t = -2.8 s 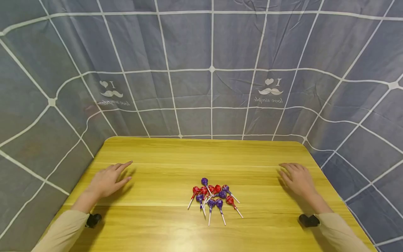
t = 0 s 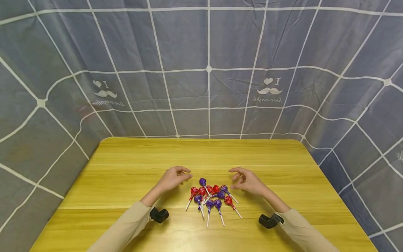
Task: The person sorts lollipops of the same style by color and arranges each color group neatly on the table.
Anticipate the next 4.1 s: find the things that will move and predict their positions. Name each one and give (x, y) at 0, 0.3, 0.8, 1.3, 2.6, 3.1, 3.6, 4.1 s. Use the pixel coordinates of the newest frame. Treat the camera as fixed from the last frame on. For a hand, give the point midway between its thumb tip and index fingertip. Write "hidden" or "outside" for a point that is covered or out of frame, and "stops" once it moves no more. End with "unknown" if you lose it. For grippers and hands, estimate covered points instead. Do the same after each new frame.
purple lollipop: (204, 185) (204, 185) (204, 185) (205, 185) (205, 187) (203, 186) (202, 182) (200, 176)
left hand: (189, 174) (192, 174) (197, 177) (200, 180) (203, 183) (202, 182) (201, 179) (199, 172)
right hand: (228, 179) (227, 182) (225, 185) (224, 187) (221, 190) (221, 190) (219, 188) (220, 187)

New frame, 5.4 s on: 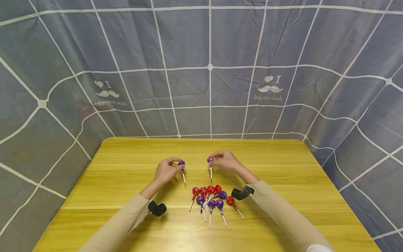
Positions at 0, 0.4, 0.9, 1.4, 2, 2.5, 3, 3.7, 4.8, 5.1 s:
purple lollipop: (182, 168) (177, 162) (173, 154) (173, 150) (175, 146) (176, 147) stops
purple lollipop: (210, 164) (203, 160) (196, 155) (189, 149) (184, 147) stops
left hand: (181, 164) (176, 159) (172, 151) (172, 147) stops
right hand: (208, 162) (200, 158) (193, 153) (186, 147) (181, 145) stops

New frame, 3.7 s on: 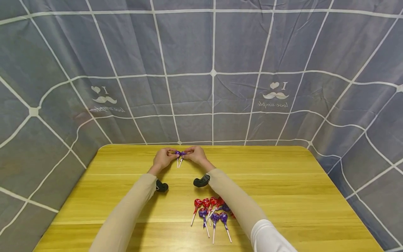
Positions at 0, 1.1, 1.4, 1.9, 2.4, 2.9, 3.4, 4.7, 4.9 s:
left hand: (175, 153) (175, 152) (173, 152) (170, 151) (172, 153) (173, 158) (176, 165) (187, 188) (189, 191)
right hand: (181, 155) (182, 154) (183, 153) (187, 150) (190, 150) (194, 155) (197, 163) (203, 191) (203, 195)

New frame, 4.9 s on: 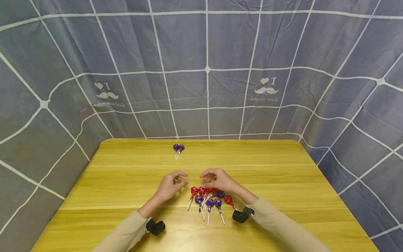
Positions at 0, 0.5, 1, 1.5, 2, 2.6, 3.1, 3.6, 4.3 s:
left hand: (186, 180) (191, 186) (193, 189) (193, 190) (194, 192) (193, 192) (192, 191) (190, 190) (186, 188)
right hand: (199, 183) (200, 187) (199, 189) (199, 190) (198, 191) (199, 193) (199, 192) (199, 191) (197, 185)

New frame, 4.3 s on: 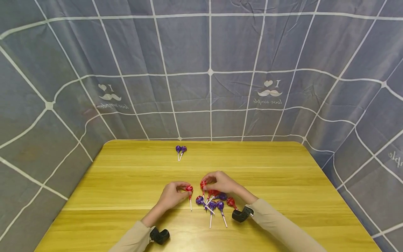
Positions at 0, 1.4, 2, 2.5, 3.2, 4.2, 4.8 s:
red lollipop: (190, 192) (178, 175) (176, 167) stops
red lollipop: (203, 187) (195, 171) (189, 165) (186, 164) (184, 164) (182, 165) (180, 165)
left hand: (189, 190) (176, 173) (175, 165) stops
right hand: (200, 187) (193, 170) (187, 163) (184, 163) (181, 161) (180, 163) (180, 164)

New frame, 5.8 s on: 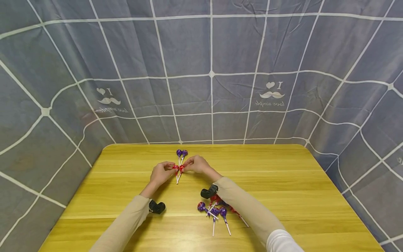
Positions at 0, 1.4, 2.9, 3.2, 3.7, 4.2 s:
left hand: (174, 167) (174, 164) (188, 194) (192, 198) (197, 201) (199, 204)
right hand: (181, 169) (191, 164) (213, 185) (216, 193) (219, 206) (221, 210)

